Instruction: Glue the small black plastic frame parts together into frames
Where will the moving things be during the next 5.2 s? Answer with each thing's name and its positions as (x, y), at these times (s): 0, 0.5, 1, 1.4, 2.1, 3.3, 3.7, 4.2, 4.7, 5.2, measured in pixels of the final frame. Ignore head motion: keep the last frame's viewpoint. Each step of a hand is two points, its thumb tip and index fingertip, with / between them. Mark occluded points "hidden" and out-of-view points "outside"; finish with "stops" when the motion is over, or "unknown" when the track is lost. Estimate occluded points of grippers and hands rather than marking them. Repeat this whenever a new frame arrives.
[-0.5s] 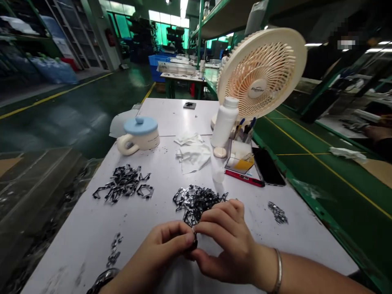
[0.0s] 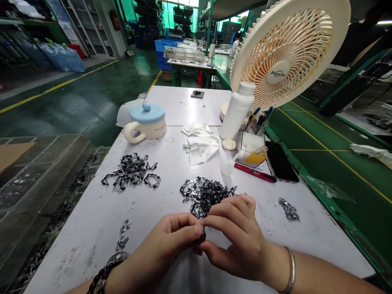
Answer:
black plastic frame part: (201, 235) (200, 233) (201, 226) (201, 226) (201, 225) (201, 227) (201, 227) (201, 227) (204, 232) (206, 241)
left hand: (207, 225)/(198, 241) (205, 223)/(201, 240) (204, 227)/(201, 250) (201, 222)/(197, 248) (203, 222)/(198, 247) (203, 222)/(198, 241) (207, 233)/(202, 254) (208, 234)/(202, 255) (212, 241)/(200, 264) (211, 252)/(210, 268)
right hand: (203, 240)/(206, 225) (202, 237)/(205, 224) (206, 230)/(210, 221) (215, 220)/(212, 218) (215, 221)/(209, 219) (214, 227)/(209, 226) (220, 229)/(227, 225) (220, 228)/(237, 222) (220, 228)/(240, 229) (222, 235)/(243, 238)

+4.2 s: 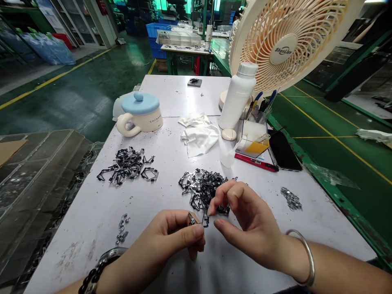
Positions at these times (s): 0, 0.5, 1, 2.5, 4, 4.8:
black plastic frame part: (200, 220) (203, 225) (205, 234) (203, 232) hidden hidden
black plastic frame part: (151, 176) (151, 176) (151, 176) (151, 176) (151, 176) (190, 205)
left hand: (207, 227)/(201, 248) (212, 234)/(200, 257) (210, 245)/(210, 261) (207, 242)/(210, 253) (193, 209)/(191, 204) (187, 202)/(192, 209)
right hand: (219, 220)/(238, 214) (220, 221)/(241, 221) (222, 228)/(244, 231) (224, 224)/(250, 230) (216, 208)/(214, 195) (222, 214)/(213, 203)

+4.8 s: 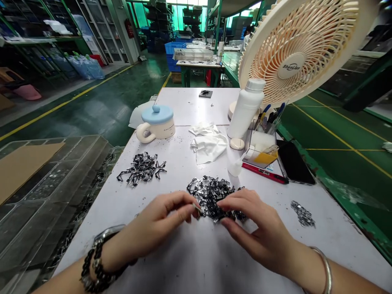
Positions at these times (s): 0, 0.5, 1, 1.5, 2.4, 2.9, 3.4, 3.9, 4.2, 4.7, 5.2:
black plastic frame part: (198, 209) (207, 263) (212, 233) (212, 227) (212, 230) (215, 238) (216, 238) (215, 240) (215, 239) (215, 239) (214, 234)
small translucent glue bottle: (235, 166) (235, 166) (235, 166) (235, 166) (265, 180) (249, 194) (246, 195) (245, 197) (244, 198) (242, 197) (259, 193)
left hand: (195, 206)/(199, 213) (216, 252)/(206, 251) (209, 242)/(202, 235) (201, 230)/(207, 219) (203, 234)/(208, 223) (206, 242)/(210, 227) (206, 243)/(211, 227) (207, 244)/(211, 227) (206, 242)/(211, 226) (206, 242)/(210, 227) (205, 237)/(209, 221)
right hand: (227, 221)/(219, 208) (214, 258)/(205, 245) (226, 235)/(222, 234) (229, 211)/(237, 198) (276, 171)/(264, 182) (247, 191)/(248, 196) (245, 192)/(246, 196) (245, 195)/(252, 203) (246, 197)/(249, 201) (244, 195)/(246, 199) (264, 190)/(265, 194)

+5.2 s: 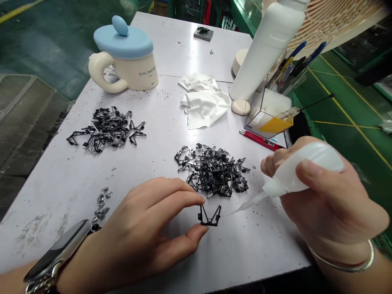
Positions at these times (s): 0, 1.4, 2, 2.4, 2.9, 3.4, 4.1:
black plastic frame part: (209, 217) (209, 216) (215, 251) hidden hidden hidden (215, 264)
small translucent glue bottle: (303, 169) (295, 168) (239, 139) (234, 142) stops
tiny silver piece: hidden hidden hidden hidden hidden (100, 200) (207, 184)
left hand: (195, 220)/(203, 202) (194, 218)/(203, 201) (203, 252)/(213, 241) outside outside outside (204, 267)/(211, 253)
right hand: (304, 164)/(292, 170) (296, 158)/(293, 172) (233, 147)/(247, 129) (172, 202)/(149, 206) (108, 196)/(114, 198) (98, 200)/(103, 200) (205, 186)/(203, 183)

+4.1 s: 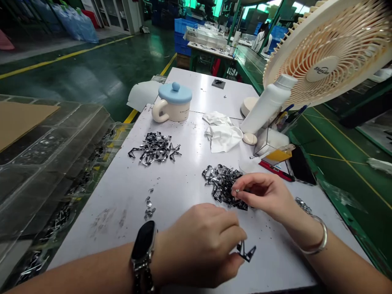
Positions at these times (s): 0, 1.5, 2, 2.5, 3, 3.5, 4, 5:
black plastic frame part: (246, 252) (239, 222) (243, 220) (241, 213) (232, 204) (229, 205) (230, 206) (239, 215)
tiny silver piece: (236, 192) (236, 210) (239, 210) (252, 202) (230, 198) (228, 200) (228, 201) hidden
left hand: (238, 254)/(242, 243) (232, 221)/(239, 215) (236, 222)/(243, 212) (232, 217)/(238, 203) (226, 207)/(230, 198) (227, 209)/(228, 202) (229, 210)/(228, 204) (232, 219)/(231, 212)
right hand: (235, 193)/(233, 191) (241, 220)/(241, 219) (241, 215)/(240, 210) (257, 206)/(255, 202) (237, 204)/(233, 202) (234, 205)/(231, 202) (232, 206)/(231, 203) (327, 152)/(364, 131)

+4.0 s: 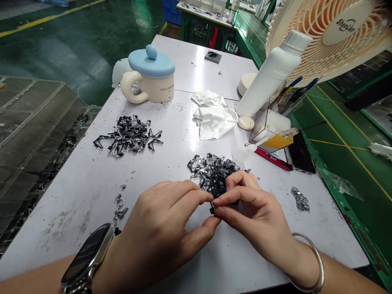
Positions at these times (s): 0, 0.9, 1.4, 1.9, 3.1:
black plastic frame part: (213, 208) (224, 219) (228, 226) (222, 223) (221, 225)
thin black stick tool: (309, 127) (309, 127) (304, 129) (292, 190) hidden
left hand: (212, 213)/(211, 207) (216, 224)/(214, 215) (217, 230)/(216, 221) (214, 228)/(211, 220) (213, 232)/(210, 225)
right hand: (216, 208)/(215, 205) (344, 138)/outside (321, 125)/(334, 111) (315, 172)/(352, 155) unknown

